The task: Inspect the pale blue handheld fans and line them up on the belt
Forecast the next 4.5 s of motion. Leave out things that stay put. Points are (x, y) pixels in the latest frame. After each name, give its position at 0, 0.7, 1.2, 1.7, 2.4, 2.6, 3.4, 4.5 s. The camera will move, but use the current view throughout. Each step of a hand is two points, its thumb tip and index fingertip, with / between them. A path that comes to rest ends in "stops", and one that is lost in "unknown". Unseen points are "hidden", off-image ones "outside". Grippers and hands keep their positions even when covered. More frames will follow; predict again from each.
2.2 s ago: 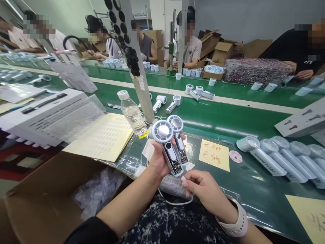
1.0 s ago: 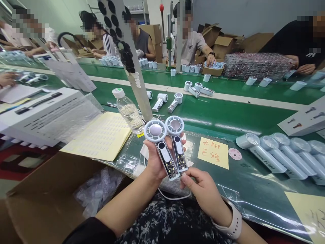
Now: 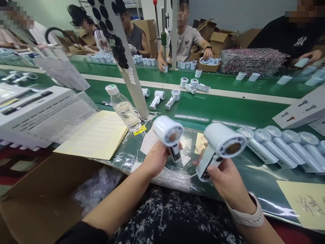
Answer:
pale blue handheld fan: (170, 137) (177, 143) (177, 144) (177, 145) (177, 145) (178, 147) (140, 153) (163, 173)
pale blue handheld fan: (218, 148) (207, 149) (207, 150) (208, 154) (207, 154) (207, 154) (155, 151) (176, 179)
pale pink wiping cloth: (150, 140) (150, 140) (150, 140) (150, 140) (150, 140) (150, 140) (161, 128) (164, 147)
left hand: (171, 142)/(178, 141) (185, 159)/(183, 147) (187, 160)/(183, 146) (185, 153)/(182, 147) (185, 153)/(183, 149) (187, 152)/(180, 146) (126, 144)/(148, 150) (160, 151)/(171, 177)
right hand: (201, 162)/(200, 151) (202, 157)/(198, 150) (203, 159)/(200, 153) (204, 158)/(199, 153) (205, 158)/(200, 156) (205, 154)/(202, 152) (167, 133)/(162, 136) (158, 147)/(159, 154)

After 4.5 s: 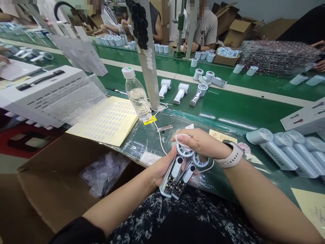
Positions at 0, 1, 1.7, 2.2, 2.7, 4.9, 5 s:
pale blue handheld fan: (177, 165) (196, 147) (199, 149) (207, 149) (207, 149) (165, 124) (179, 133)
pale blue handheld fan: (190, 172) (224, 158) (241, 161) (243, 157) (238, 158) hidden hidden
pale pink wiping cloth: (184, 139) (185, 123) stops
left hand: (174, 143)/(184, 170) (188, 143)/(196, 141) (196, 142)/(199, 147) (202, 149)/(198, 138) (203, 149)/(196, 142) (191, 141)/(186, 120) (198, 151)/(197, 115)
right hand: (174, 138)/(173, 145) (220, 159)/(208, 147) (227, 150)/(215, 160) (232, 149)/(223, 143) (226, 147)/(215, 144) (287, 168)/(282, 138) (260, 157)/(273, 130)

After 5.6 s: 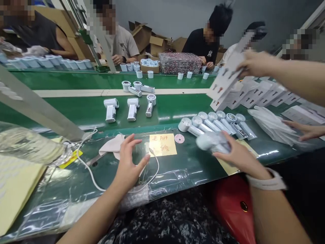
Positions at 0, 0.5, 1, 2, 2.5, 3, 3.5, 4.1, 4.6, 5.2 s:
pale blue handheld fan: (209, 142) (247, 138) (226, 145) (226, 145) hidden hidden hidden hidden hidden hidden
pale blue handheld fan: (221, 143) (258, 135) (231, 137) hidden hidden hidden hidden hidden hidden hidden
pale blue handheld fan: (133, 108) (133, 108) (133, 108) (132, 154) (123, 151) (121, 151) (123, 151) (114, 153) (117, 154) (84, 172)
pale blue handheld fan: (151, 105) (151, 105) (153, 105) (138, 146) (127, 144) (126, 145) (126, 145) (121, 146) (122, 146) (93, 161)
white charging cable: (104, 190) (104, 190) (104, 190) (104, 190) (124, 218) (112, 229) (113, 233) (119, 222) (123, 222) (100, 179)
left hand: (149, 154)/(143, 142) (141, 152)/(139, 149) (142, 156)/(140, 154) (94, 154)/(123, 156) (75, 158)/(115, 152) (75, 160)/(114, 156) (78, 163)/(117, 157) (63, 164)/(107, 159) (68, 163)/(111, 158) (9, 192)/(79, 176)
right hand: (213, 154)/(220, 132) (255, 139)/(259, 131) (145, 117)/(147, 114) (132, 167)/(129, 154) (141, 174)/(143, 175) (123, 180)/(133, 185) (128, 173)/(134, 184) (131, 170)/(139, 180) (131, 167)/(138, 178) (141, 149)/(141, 149)

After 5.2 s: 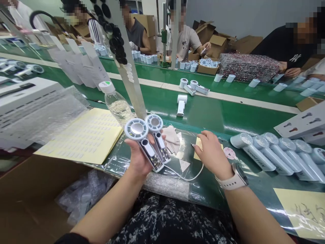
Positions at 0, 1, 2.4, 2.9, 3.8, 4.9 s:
pale blue handheld fan: (144, 142) (155, 167) (195, 187) (179, 161) (182, 162) (183, 165)
pale blue handheld fan: (158, 138) (169, 165) (202, 156) (215, 172) (212, 170) (216, 172)
pale pink wiping cloth: (172, 139) (173, 147) (160, 138) stops
left hand: (127, 139)/(154, 146) (141, 160)/(162, 174) (190, 212)/(190, 181) (191, 181)/(188, 159) (194, 179)/(188, 163) (193, 177)/(189, 168)
right hand: (192, 144)/(190, 144) (168, 143)/(165, 143) (189, 183)/(184, 161) (211, 184)/(203, 173) (208, 181)/(202, 172) (214, 177)/(207, 176)

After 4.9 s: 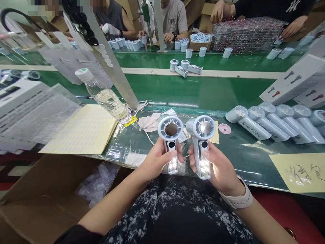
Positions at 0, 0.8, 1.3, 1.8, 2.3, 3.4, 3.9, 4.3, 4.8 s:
pale blue handheld fan: (171, 142) (167, 140) (177, 144) (184, 147) (176, 147) (186, 148) (186, 149) (186, 144) (164, 161)
pale blue handheld fan: (203, 144) (219, 130) (203, 146) (213, 148) (208, 152) (211, 149) (209, 150) (217, 147) (212, 163)
left hand: (180, 151)/(178, 145) (168, 143)/(170, 138) (174, 151)/(173, 142) (178, 152)/(178, 141) (182, 154)/(184, 149) (186, 153)/(182, 145) (185, 158)/(180, 146) (183, 159)/(182, 144) (175, 165)/(174, 155)
right hand: (200, 149)/(195, 150) (216, 142)/(218, 134) (211, 141)/(195, 141) (215, 142)/(203, 136) (208, 143)/(198, 149) (209, 141)/(204, 136) (213, 144)/(206, 133) (205, 158)/(208, 139) (212, 167)/(218, 150)

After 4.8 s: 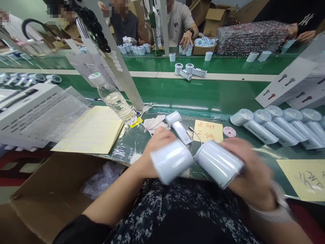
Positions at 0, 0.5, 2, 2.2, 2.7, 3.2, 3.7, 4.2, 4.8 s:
pale blue handheld fan: (172, 161) (144, 128) (238, 160) (244, 162) (254, 140) outside outside hidden hidden
pale blue handheld fan: (218, 163) (279, 145) (266, 146) (274, 147) (236, 149) outside outside hidden hidden
pale blue handheld fan: (178, 127) (178, 127) (177, 125) (181, 126) (182, 120) (171, 121) (176, 118) (169, 118) (167, 114)
white charging cable: (158, 140) (158, 140) (158, 140) (158, 140) (158, 140) (158, 140) (158, 140) (165, 164) (167, 163)
left hand: (182, 165)/(180, 156) (167, 130)/(161, 124) (179, 125)/(170, 109) (181, 125)/(171, 108) (185, 121)/(171, 107) (161, 110)/(177, 114) (170, 111)/(179, 116) (163, 111)/(174, 118) (180, 122)/(172, 114)
right hand: (218, 168)/(224, 151) (260, 146)/(248, 137) (264, 146)/(232, 149) (268, 148)/(230, 150) (251, 145)/(222, 136) outside (254, 133)/(253, 127) (180, 137)/(182, 139) (179, 134)/(183, 141)

